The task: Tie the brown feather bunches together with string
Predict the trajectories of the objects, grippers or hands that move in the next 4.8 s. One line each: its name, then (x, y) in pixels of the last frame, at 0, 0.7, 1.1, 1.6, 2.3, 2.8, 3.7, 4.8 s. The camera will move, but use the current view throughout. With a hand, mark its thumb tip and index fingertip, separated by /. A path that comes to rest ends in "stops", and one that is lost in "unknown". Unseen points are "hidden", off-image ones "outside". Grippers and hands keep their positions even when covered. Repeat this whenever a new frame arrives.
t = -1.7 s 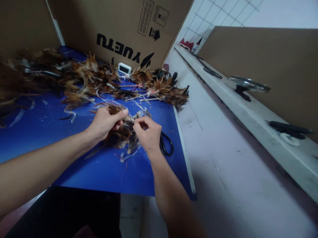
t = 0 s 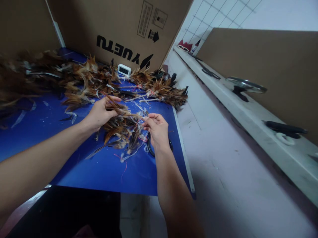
light brown feather bunch: (116, 107) (119, 117) (121, 117) (120, 119) (120, 123) (120, 123) (119, 111) (120, 117)
short white string: (140, 118) (134, 119) (138, 118) (133, 119) (132, 116) (151, 114) hidden hidden
left hand: (121, 113)/(121, 101) (130, 118)/(129, 121) (127, 118)/(128, 113) (133, 121)/(131, 123) (126, 111)/(125, 112) (119, 105)/(120, 105) (116, 108)/(120, 102) (121, 111)/(123, 111)
right hand: (145, 117)/(149, 116) (139, 118)/(141, 117) (144, 116)/(148, 114) (134, 121)/(139, 115) (138, 120)/(141, 115) (157, 116)/(160, 114) (136, 127)/(135, 122) (155, 116)/(152, 115)

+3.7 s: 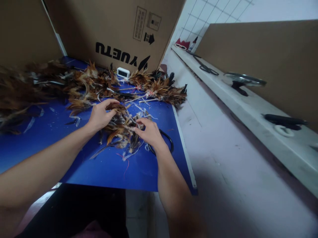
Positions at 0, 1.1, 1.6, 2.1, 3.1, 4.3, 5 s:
light brown feather bunch: (119, 113) (120, 118) (113, 118) (113, 118) hidden hidden hidden
dark brown feather bunch: (134, 139) (134, 139) (134, 139) (139, 131) (141, 112) (140, 114) (136, 113)
left hand: (116, 111)/(120, 104) (121, 112)/(122, 112) (136, 141)/(136, 138) (136, 140)/(136, 141) (133, 122)/(130, 118) (133, 124)/(131, 122) (133, 121)/(128, 120)
right hand: (136, 128)/(135, 122) (154, 116)/(151, 115) (146, 122)/(141, 121) (144, 122)/(141, 122) (133, 120)/(135, 124) (135, 120)/(136, 121) (137, 118)/(138, 121)

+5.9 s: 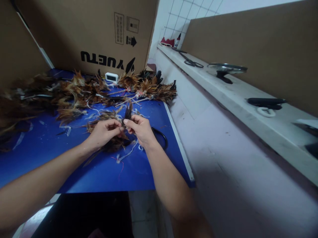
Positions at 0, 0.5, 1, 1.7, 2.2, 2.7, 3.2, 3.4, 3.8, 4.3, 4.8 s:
left hand: (125, 129)/(123, 130) (124, 127)/(121, 128) (121, 123)/(118, 122) (120, 122)/(118, 122) (119, 121)/(115, 116) (118, 119)/(113, 119) (121, 122)/(117, 122) stops
right hand: (123, 120)/(129, 124) (125, 120)/(128, 123) (126, 122)/(127, 121) (128, 122)/(129, 120) (131, 119)/(132, 118) (131, 117)/(133, 118) (129, 118)/(131, 119) stops

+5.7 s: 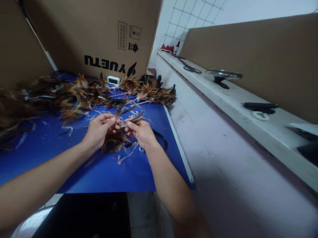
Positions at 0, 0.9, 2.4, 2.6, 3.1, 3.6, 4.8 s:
left hand: (118, 119)/(115, 118) (121, 123)/(120, 122) (121, 123)/(119, 122) (121, 123)/(119, 122) (122, 123)/(120, 123) (119, 122)/(119, 122) (126, 126)/(124, 131)
right hand: (127, 122)/(127, 121) (126, 120)/(125, 123) (122, 122)/(123, 127) (124, 121)/(124, 126) (124, 121)/(124, 127) (122, 122)/(123, 127) (124, 120)/(126, 128)

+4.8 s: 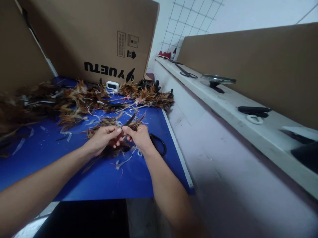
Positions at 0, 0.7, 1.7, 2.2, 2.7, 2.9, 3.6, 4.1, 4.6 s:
dark brown feather bunch: (131, 122) (129, 121) (131, 123) (129, 122) (128, 121) (129, 122) (126, 122) (123, 118) (125, 119)
left hand: (124, 130)/(122, 136) (123, 131)/(121, 136) (123, 130)/(120, 136) (123, 130)/(121, 135) (124, 131)/(122, 135) (123, 131)/(121, 134) (121, 128)/(118, 130) (118, 125)/(115, 129) (121, 128)/(117, 131)
right hand: (123, 125)/(125, 133) (121, 128)/(123, 131) (120, 128)/(124, 133) (120, 128)/(126, 131) (120, 128)/(126, 131) (120, 128)/(126, 131) (120, 129)/(123, 130) (126, 125)/(128, 122) (128, 125)/(127, 123)

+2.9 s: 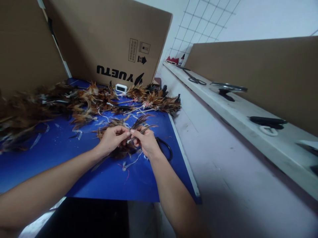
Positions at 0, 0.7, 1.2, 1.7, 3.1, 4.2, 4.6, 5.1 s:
dark brown feather bunch: (138, 124) (136, 125) (133, 120) (134, 121) (136, 124) stops
left hand: (132, 133)/(129, 136) (130, 130)/(127, 132) (128, 127)/(125, 130) (130, 130)/(126, 133) (132, 133)/(128, 137) stops
right hand: (130, 130)/(134, 133) (130, 131)/(132, 132) (135, 128)/(137, 124) (137, 128)/(136, 126) (139, 129)/(138, 127) (135, 130)/(137, 124) (129, 132)/(131, 134) (130, 131)/(133, 134)

